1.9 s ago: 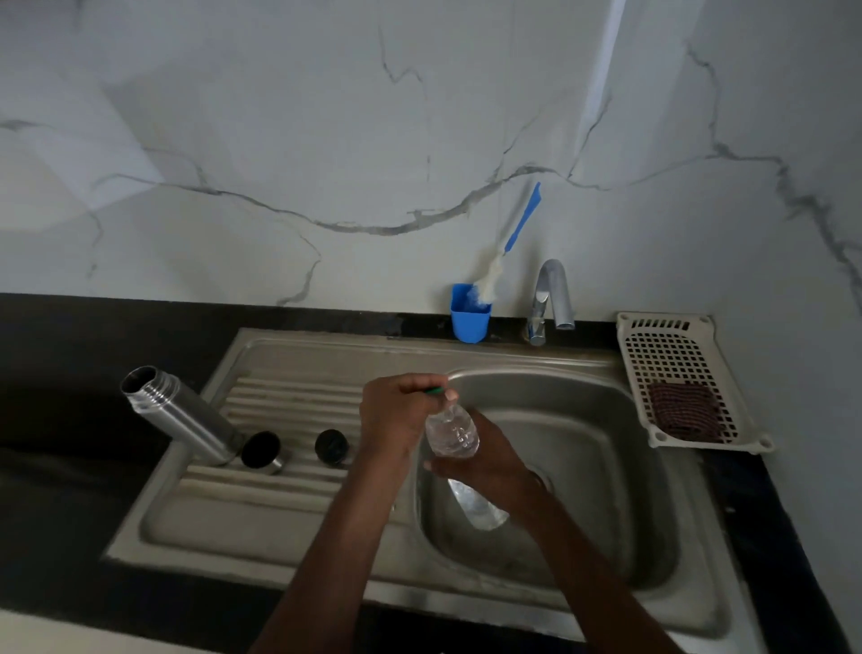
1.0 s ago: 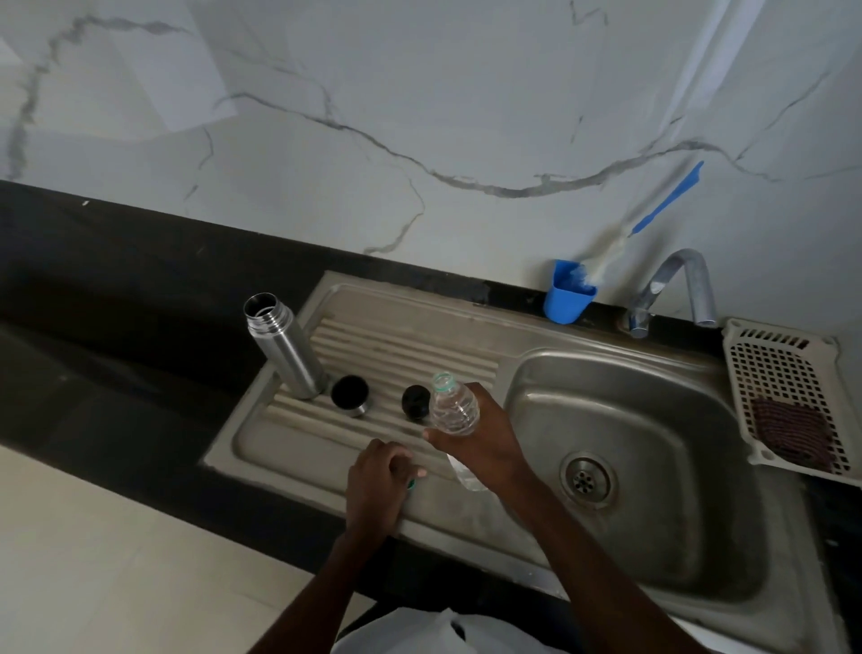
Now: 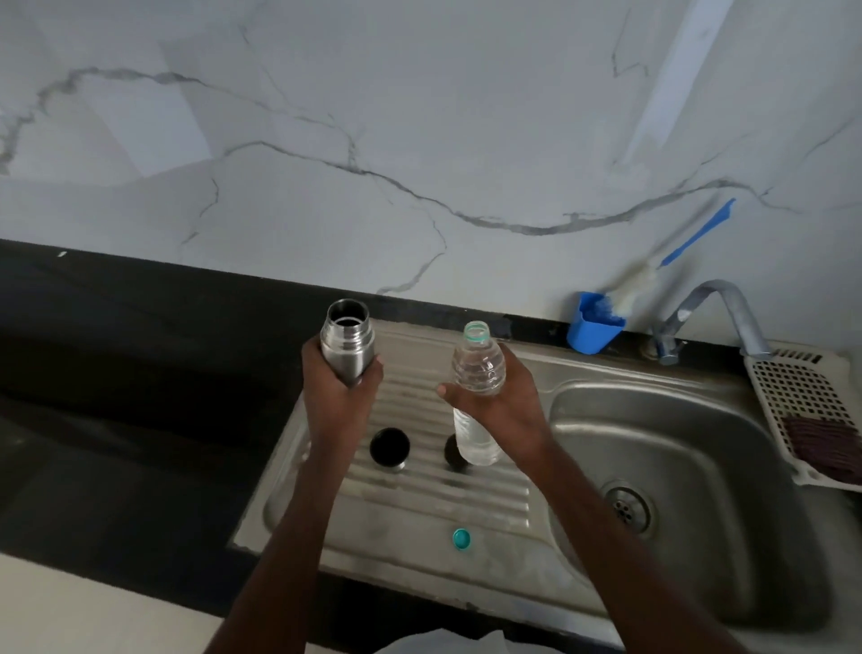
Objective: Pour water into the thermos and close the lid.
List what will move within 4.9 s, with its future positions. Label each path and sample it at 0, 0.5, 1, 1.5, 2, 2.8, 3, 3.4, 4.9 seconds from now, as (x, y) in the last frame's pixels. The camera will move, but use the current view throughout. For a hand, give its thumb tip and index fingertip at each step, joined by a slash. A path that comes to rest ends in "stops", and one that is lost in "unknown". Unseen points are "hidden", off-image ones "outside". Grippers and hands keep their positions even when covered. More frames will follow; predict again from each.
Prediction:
clear plastic water bottle: (478, 392) (708, 417) (762, 401) (760, 388) (769, 387) (782, 389) (787, 389) (796, 389) (804, 387)
steel thermos: (347, 357) (581, 405) (608, 417) (603, 408) (603, 409) (606, 412) (608, 413) (610, 415) (613, 420)
left hand: (387, 363)/(349, 337) (610, 431)/(588, 391) (640, 445)/(615, 399) (632, 436)/(612, 390) (632, 437)/(610, 390) (634, 440)/(609, 393) (636, 441)/(611, 393) (636, 443)/(613, 397) (640, 448)/(614, 399)
right hand: (446, 392)/(471, 363) (652, 407)/(681, 373) (721, 424)/(732, 376) (731, 417)/(731, 361) (742, 416)/(742, 357) (763, 423)/(752, 360) (765, 423)/(753, 357) (776, 426)/(763, 358) (785, 427)/(763, 350)

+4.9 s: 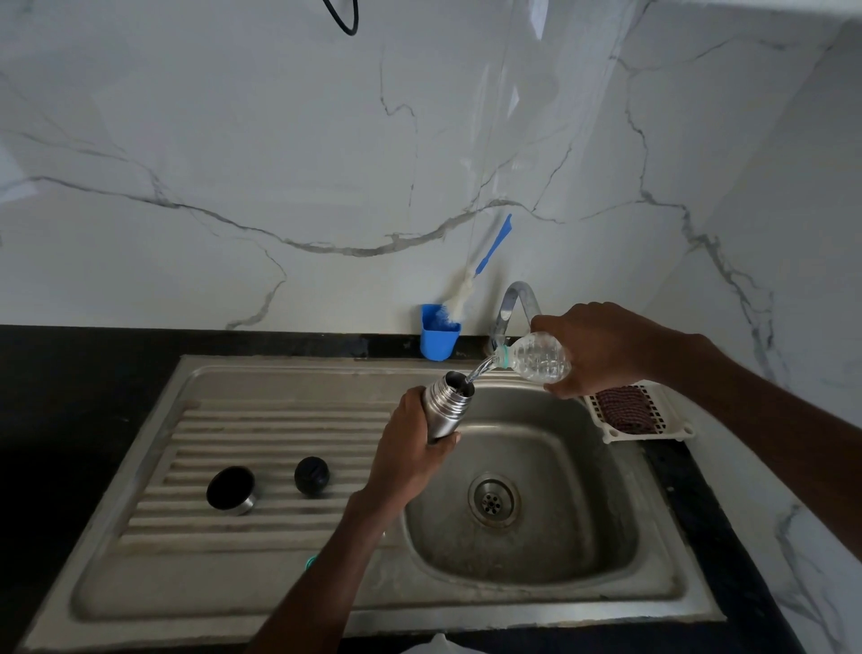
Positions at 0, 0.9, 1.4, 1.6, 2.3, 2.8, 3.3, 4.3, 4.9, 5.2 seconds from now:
clear plastic water bottle: (555, 359) (549, 362) (547, 361) (545, 361) (538, 360) (520, 359) (479, 367) (336, 337) (273, 396) (269, 412)
steel thermos: (442, 415) (442, 418) (444, 419) (444, 417) (444, 416) (442, 417) (431, 419) (285, 375) (193, 393) (194, 396)
left hand: (459, 436)/(436, 396) (457, 439)/(435, 400) (458, 440)/(436, 399) (459, 440)/(435, 398) (459, 438)/(435, 397) (455, 440)/(430, 399) (443, 441)/(418, 400) (300, 382)/(266, 353) (217, 392)/(178, 372) (218, 395)/(177, 371)
right hand: (545, 394)/(528, 334) (543, 396)/(522, 340) (542, 396)/(521, 340) (542, 396)/(521, 341) (540, 396)/(508, 337) (528, 395)/(497, 344) (500, 396)/(485, 361) (294, 381)/(314, 331) (234, 396)/(280, 370) (229, 409)/(271, 382)

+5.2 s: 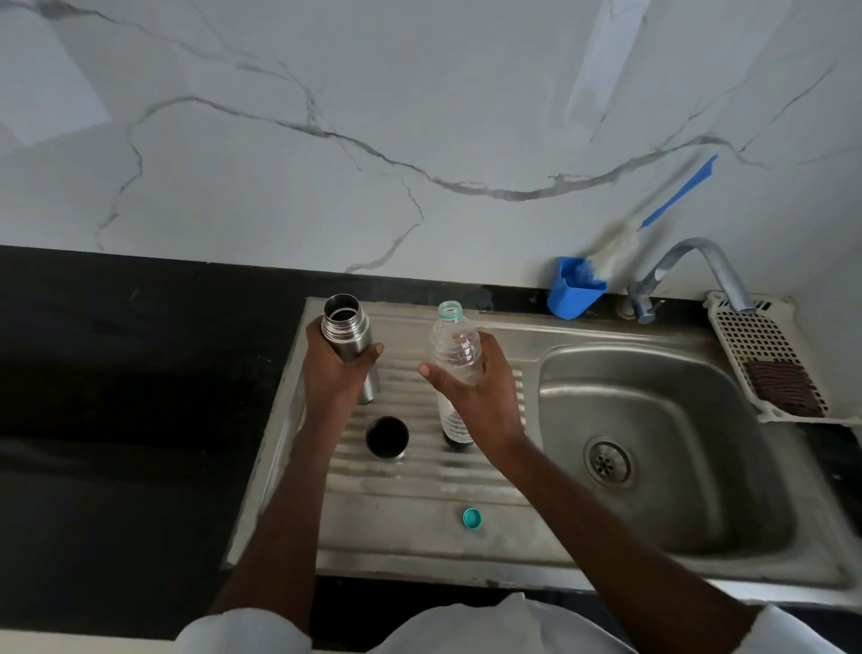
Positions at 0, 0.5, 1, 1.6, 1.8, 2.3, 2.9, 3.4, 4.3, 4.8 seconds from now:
clear plastic water bottle: (458, 373) (503, 392) (547, 447) (573, 429) (579, 424) (600, 422) (556, 353) (526, 262) stops
teal bottle cap: (471, 518) (471, 518) (487, 459) (507, 382) (541, 369) (552, 356) (559, 280) (533, 230) (543, 225) (543, 225)
black thermos stopper: (458, 445) (458, 445) (458, 445) (458, 445) (458, 445) (458, 445) (458, 445) (458, 445) (458, 445) (490, 387)
left hand: (382, 348)/(338, 320) (388, 391)/(330, 378) (482, 515)/(472, 507) (500, 380)/(502, 382) (535, 367)/(533, 365) (547, 357)/(549, 354) (511, 313)/(507, 310) (468, 364)/(456, 316) (423, 399)/(426, 380) (393, 352)/(337, 343)
right hand: (422, 369)/(453, 341) (473, 406)/(497, 364) (521, 467)/(524, 420) (547, 440)/(556, 401) (552, 431)/(564, 395) (563, 395)/(569, 391) (555, 306)/(527, 323) (514, 268)/(541, 239) (459, 454)/(448, 407) (485, 377)/(485, 371)

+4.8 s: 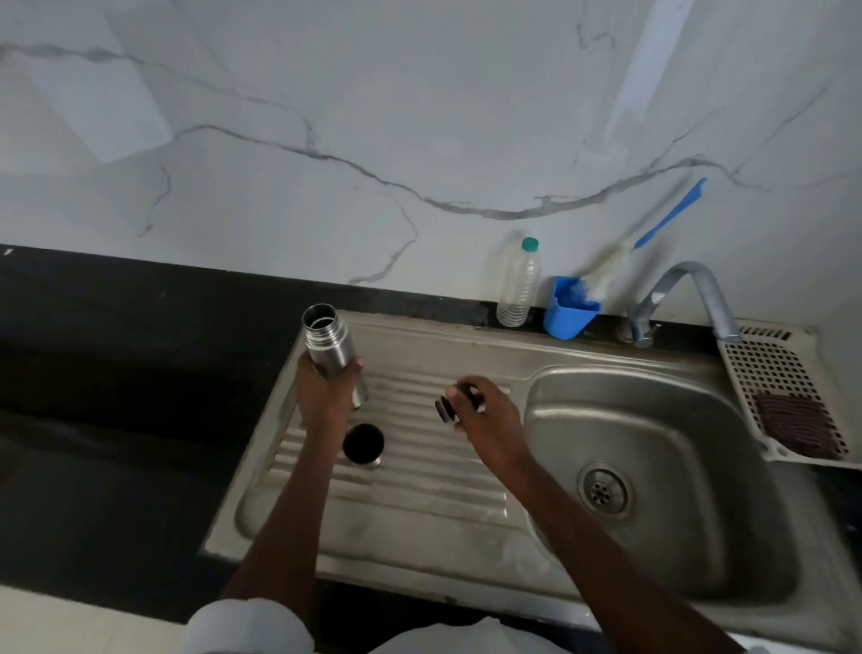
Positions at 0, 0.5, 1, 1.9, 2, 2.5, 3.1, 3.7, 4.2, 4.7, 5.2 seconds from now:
steel thermos: (334, 355) (420, 340) (516, 391) (531, 410) (532, 411) (530, 412) (505, 408) (428, 372) (288, 374) (339, 384) (455, 400)
black thermos stopper: (459, 402) (544, 393) (601, 330) (579, 368) (582, 371) (581, 370) (549, 368) (466, 318) (296, 323) (354, 337) (487, 359)
steel thermos cup lid: (364, 445) (364, 445) (364, 445) (364, 445) (364, 445) (364, 445) (364, 445) (364, 445) (364, 445) (439, 400) (570, 375)
left hand: (370, 362)/(322, 351) (452, 352)/(416, 329) (542, 415)/(512, 362) (555, 438)/(531, 376) (556, 438)/(531, 375) (556, 439)/(527, 375) (529, 436)/(502, 374) (448, 390)/(411, 335) (320, 381)/(269, 342) (371, 403)/(335, 363) (477, 427)/(450, 370)
right hand: (452, 391)/(454, 385) (538, 384)/(552, 371) (601, 352)/(614, 307) (575, 382)/(579, 343) (577, 383)/(582, 339) (576, 387)/(577, 349) (549, 391)/(544, 347) (440, 306)/(458, 314) (353, 465)/(354, 411) (432, 399)/(448, 379) (566, 387)/(599, 344)

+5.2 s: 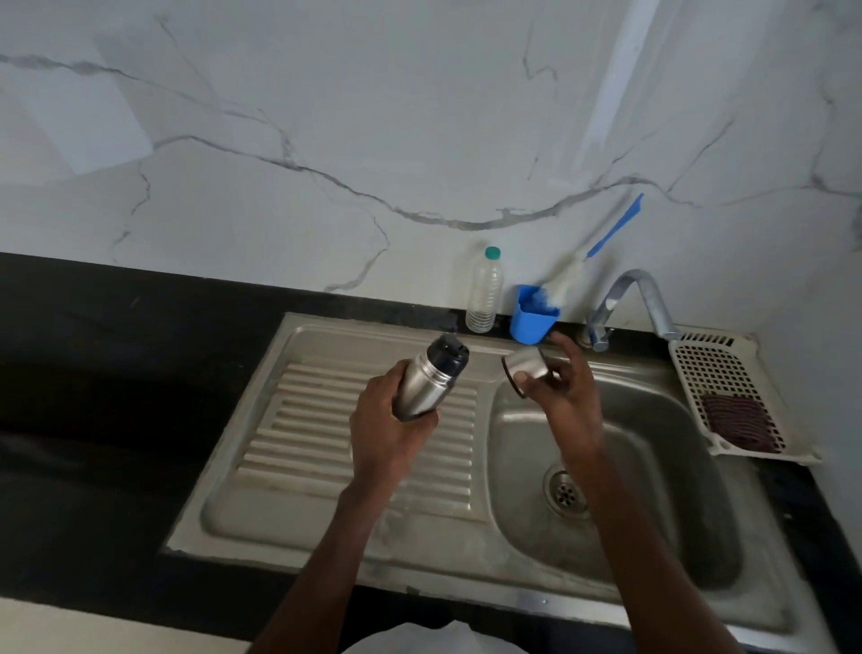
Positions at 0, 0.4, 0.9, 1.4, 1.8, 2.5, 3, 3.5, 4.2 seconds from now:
steel thermos: (418, 392) (446, 409) (455, 415) (461, 413) (460, 412) (463, 411) (436, 407) (400, 401) (311, 390)
steel thermos cup lid: (525, 369) (503, 377) (508, 387) (514, 389) (513, 388) (511, 383) (480, 378) (442, 374) (317, 352)
left hand: (438, 417)/(414, 364) (462, 433)/(451, 371) (471, 436)/(463, 377) (476, 435)/(470, 375) (476, 434)/(469, 374) (480, 432)/(470, 373) (454, 429)/(446, 370) (417, 426)/(410, 366) (336, 402)/(296, 355)
right hand: (520, 379)/(550, 340) (508, 407)/(505, 352) (509, 407)/(506, 358) (509, 397)/(510, 362) (512, 390)/(514, 360) (503, 372)/(508, 360) (477, 385)/(483, 348) (432, 351)/(448, 359) (389, 353)/(389, 382)

